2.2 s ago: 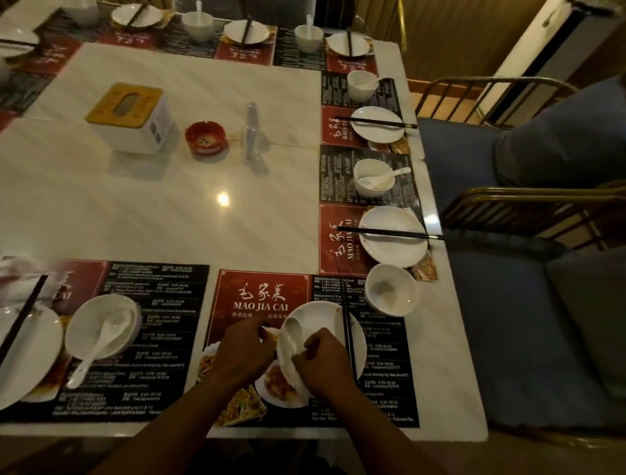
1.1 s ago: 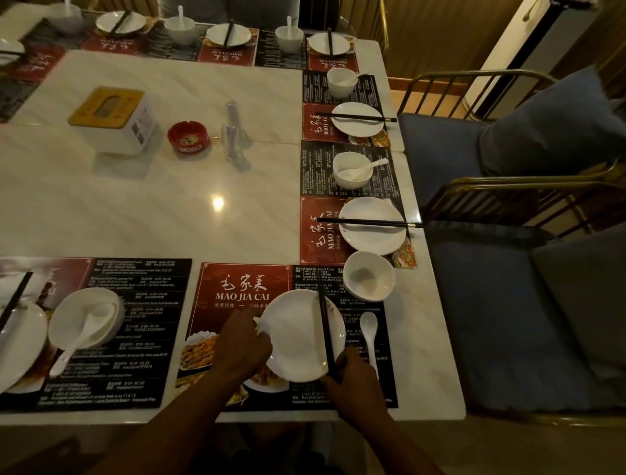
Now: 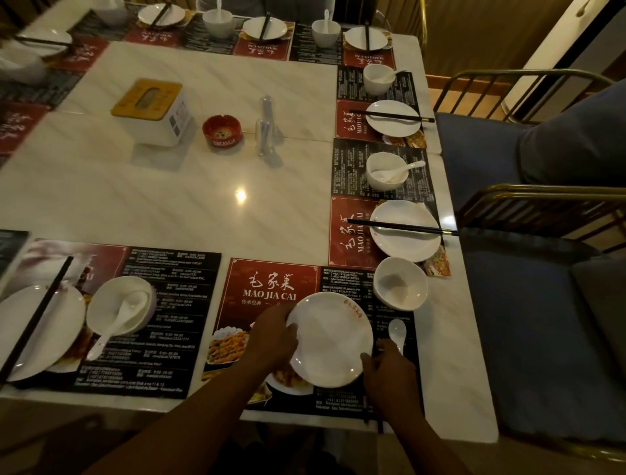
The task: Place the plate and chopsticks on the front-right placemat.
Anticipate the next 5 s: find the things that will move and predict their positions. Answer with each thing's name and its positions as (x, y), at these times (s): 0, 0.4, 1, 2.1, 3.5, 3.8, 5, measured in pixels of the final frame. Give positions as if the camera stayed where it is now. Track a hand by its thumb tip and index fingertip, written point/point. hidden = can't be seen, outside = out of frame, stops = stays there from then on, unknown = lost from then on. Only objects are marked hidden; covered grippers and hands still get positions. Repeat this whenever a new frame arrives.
white plate: (329, 339) (290, 348) (269, 350) stops
black chopstick: (366, 397) hidden hidden hidden (260, 349) (259, 349) (266, 348)
black chopstick: hidden hidden hidden hidden (312, 353) (272, 348) (267, 349)
left hand: (294, 324)/(299, 306) (257, 329)/(251, 329) (235, 333)/(226, 339) (251, 314)/(245, 314) (271, 329)/(265, 318) (265, 324)/(260, 314) (235, 330)/(240, 314)
right hand: (365, 355)/(371, 352) (330, 350)/(333, 343) (308, 343)/(311, 333) (359, 354)/(360, 359) (315, 355)/(314, 342) (275, 359)/(276, 344) (259, 362)/(273, 348)

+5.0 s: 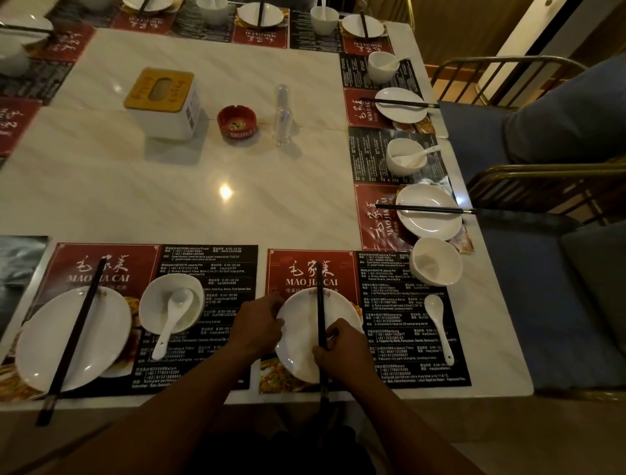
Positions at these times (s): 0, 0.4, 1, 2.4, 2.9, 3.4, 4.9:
black chopstick: (320, 333) (320, 332) (331, 317) stops
black chopstick: (324, 333) (324, 332) (334, 317) stops
white ceramic soup spoon: (439, 324) (439, 324) (439, 324) (439, 324) (439, 324) (439, 324) (454, 304)
small white bowl: (435, 261) (435, 261) (435, 261) (439, 261) (417, 302) (414, 315) (413, 315)
left hand: (283, 320)/(285, 303) (282, 321)/(284, 304) (281, 322)/(281, 309) (368, 280)/(364, 268) (389, 297)/(402, 283) (381, 328)/(399, 299) (380, 319)/(377, 296)
right hand: (315, 346)/(326, 332) (315, 348)/(326, 333) (345, 330)/(354, 326) (454, 266)/(454, 258) (422, 299)/(416, 287) (420, 308)/(412, 296) (458, 332)/(464, 326)

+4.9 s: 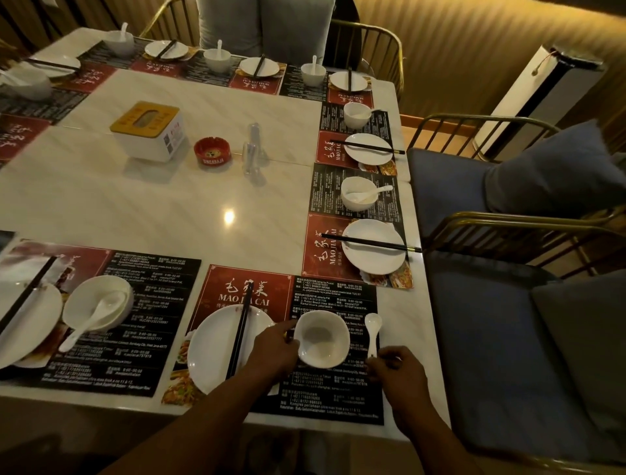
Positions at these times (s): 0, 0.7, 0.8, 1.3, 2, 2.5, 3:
white ceramic soup spoon: (373, 335) (324, 343) (326, 347) stops
left hand: (296, 342)/(299, 319) (288, 325)/(296, 312) (291, 328)/(300, 315) (302, 336)/(303, 318) stops
right hand: (368, 363)/(376, 358) (327, 386)/(333, 374) (328, 387)/(334, 375) (322, 382)/(331, 369) (319, 383)/(321, 367) (346, 343)/(346, 323) (344, 347)/(342, 326)

